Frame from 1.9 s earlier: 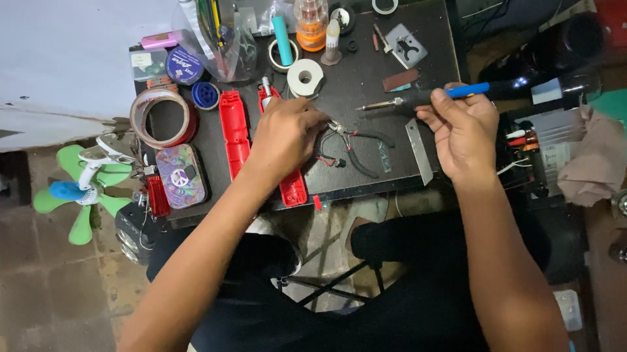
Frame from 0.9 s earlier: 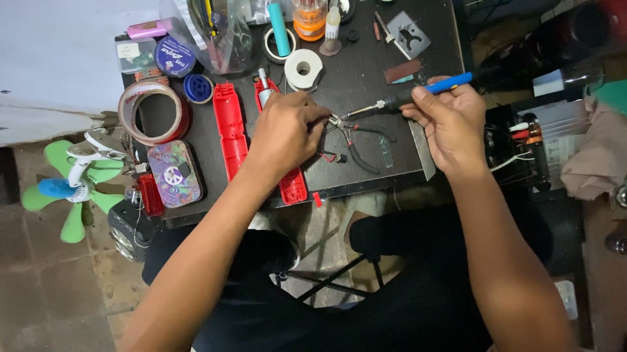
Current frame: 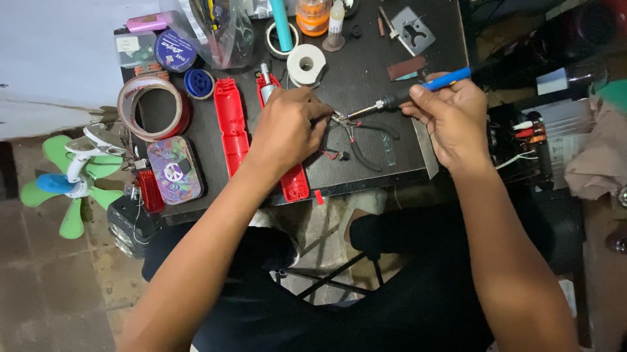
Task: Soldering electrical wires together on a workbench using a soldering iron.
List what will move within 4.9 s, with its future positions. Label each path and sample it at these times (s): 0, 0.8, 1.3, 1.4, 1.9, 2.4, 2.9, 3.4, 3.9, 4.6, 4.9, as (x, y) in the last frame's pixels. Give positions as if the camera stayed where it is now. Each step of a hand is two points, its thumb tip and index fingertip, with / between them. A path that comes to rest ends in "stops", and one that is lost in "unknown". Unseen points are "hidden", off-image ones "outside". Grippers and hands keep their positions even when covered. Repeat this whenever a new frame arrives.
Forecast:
blue-handled soldering iron: (411, 93) (413, 93) (414, 94) (413, 94) (412, 95) (412, 95) (412, 94) (418, 93) (437, 85) (468, 87) (461, 91)
thin black wire: (332, 115) (332, 115) (334, 115) (334, 116) (334, 116) (334, 115) (335, 115) (328, 101) (324, 111) (318, 127) (300, 114)
left hand: (322, 120)/(330, 113) (324, 122)/(331, 113) (323, 122)/(332, 113) (323, 123)/(332, 113) (323, 119)/(334, 110) (324, 118)/(333, 111) (322, 122)/(333, 111) (313, 109)/(325, 98) (333, 141)/(328, 132) (316, 132)/(317, 124) (301, 122)/(300, 115)
right hand: (414, 86)/(428, 77) (416, 83)/(429, 78) (417, 83)/(429, 78) (417, 83)/(429, 78) (413, 89)/(426, 82) (412, 88)/(426, 82) (414, 86)/(428, 81) (422, 84)/(434, 81) (444, 80)/(453, 76) (479, 82)/(483, 79) (475, 89)/(487, 82)

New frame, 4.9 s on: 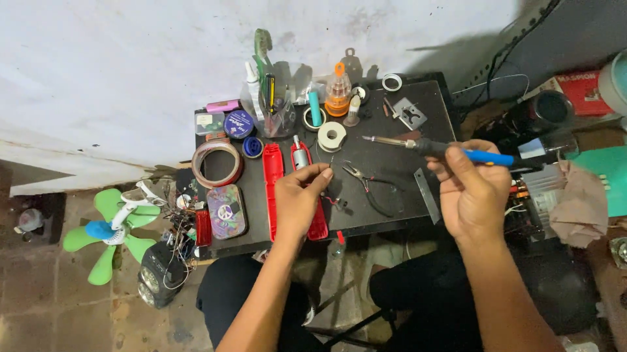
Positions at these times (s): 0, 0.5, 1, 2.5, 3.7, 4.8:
blue-handled soldering iron: (445, 151) (418, 155) (411, 162) (396, 167) (423, 160) (410, 163)
left hand: (331, 172)/(330, 167) (328, 166)/(328, 162) (328, 165)/(325, 160) (318, 165)/(320, 162) (336, 168)/(336, 165) (330, 167)/(332, 165)
right hand: (454, 149)/(462, 145) (425, 155)/(433, 150) (413, 167)/(418, 156) (398, 174)/(398, 161) (427, 162)/(425, 153) (414, 166)/(413, 159)

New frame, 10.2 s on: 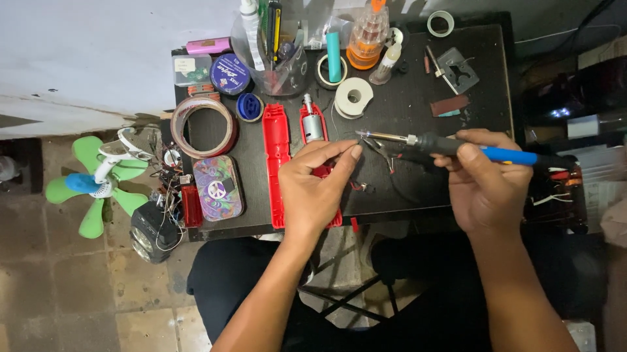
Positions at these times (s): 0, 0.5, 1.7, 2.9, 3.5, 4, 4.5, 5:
blue-handled soldering iron: (456, 148) (463, 144) (451, 147) (455, 146) (459, 144) (469, 142) (484, 149) (495, 152)
thin black wire: (359, 141) (354, 139) (356, 140) (356, 141) (356, 140) (363, 143) (372, 159) (378, 154)
left hand: (357, 150)/(357, 144) (350, 149)/(352, 143) (354, 149)/(354, 144) (352, 150)/(353, 145) (353, 150)/(354, 143) (358, 154)/(357, 145) (366, 166)/(366, 162) (374, 164)/(375, 157)
right hand: (462, 149)/(459, 140) (470, 147)/(469, 134) (457, 150)/(456, 138) (458, 149)/(461, 138) (462, 147)/(463, 137) (473, 145)/(475, 133) (487, 150)/(488, 140) (499, 151)/(498, 142)

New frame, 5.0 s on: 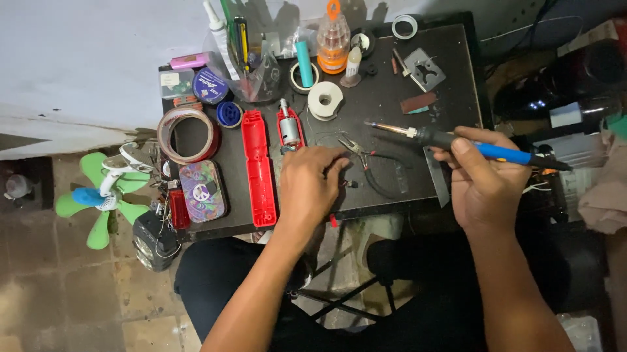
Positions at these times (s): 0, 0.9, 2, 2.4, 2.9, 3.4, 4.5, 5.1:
blue-handled soldering iron: (453, 143) (460, 146) (441, 148) (447, 144) (447, 135) (460, 133) (467, 133) (462, 133)
thin black wire: (348, 152) (338, 129) (343, 140) (341, 141) (338, 141) (340, 141) hidden (341, 169)
left hand: (345, 161)/(345, 154) (335, 130)/(329, 136) (342, 147)/(344, 132) (336, 159)/(332, 151) (331, 156)/(334, 141) (335, 141)/(337, 137) (394, 187)/(371, 163) (340, 174)/(329, 168)
right hand: (456, 142)/(456, 133) (463, 146)/(464, 137) (443, 145)/(442, 136) (450, 141)/(448, 134) (453, 133)/(453, 124) (465, 129)/(464, 125) stops

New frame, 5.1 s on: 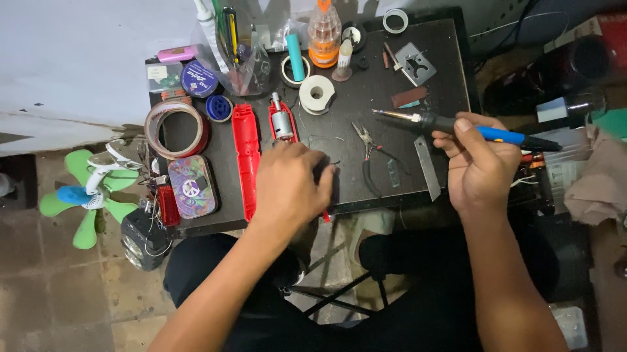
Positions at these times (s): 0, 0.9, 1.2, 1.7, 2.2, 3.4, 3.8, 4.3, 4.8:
blue-handled soldering iron: (454, 126) (409, 151) (409, 146) (398, 153) (397, 150) (430, 144) (419, 151) (412, 157) (400, 162)
thin black wire: (334, 163) (327, 149) stops
left hand: (333, 168)/(322, 163) (320, 155)/(321, 152) (320, 152)/(319, 152) (317, 152)/(317, 151) (319, 150)/(319, 150) stops
right hand: (459, 122)/(459, 118) (412, 149)/(411, 140) (412, 143)/(412, 135) (396, 151)/(400, 144) (395, 148)/(399, 142) (434, 138)/(435, 137) (426, 146)/(428, 146) (414, 152)/(416, 149) (406, 160)/(406, 156)

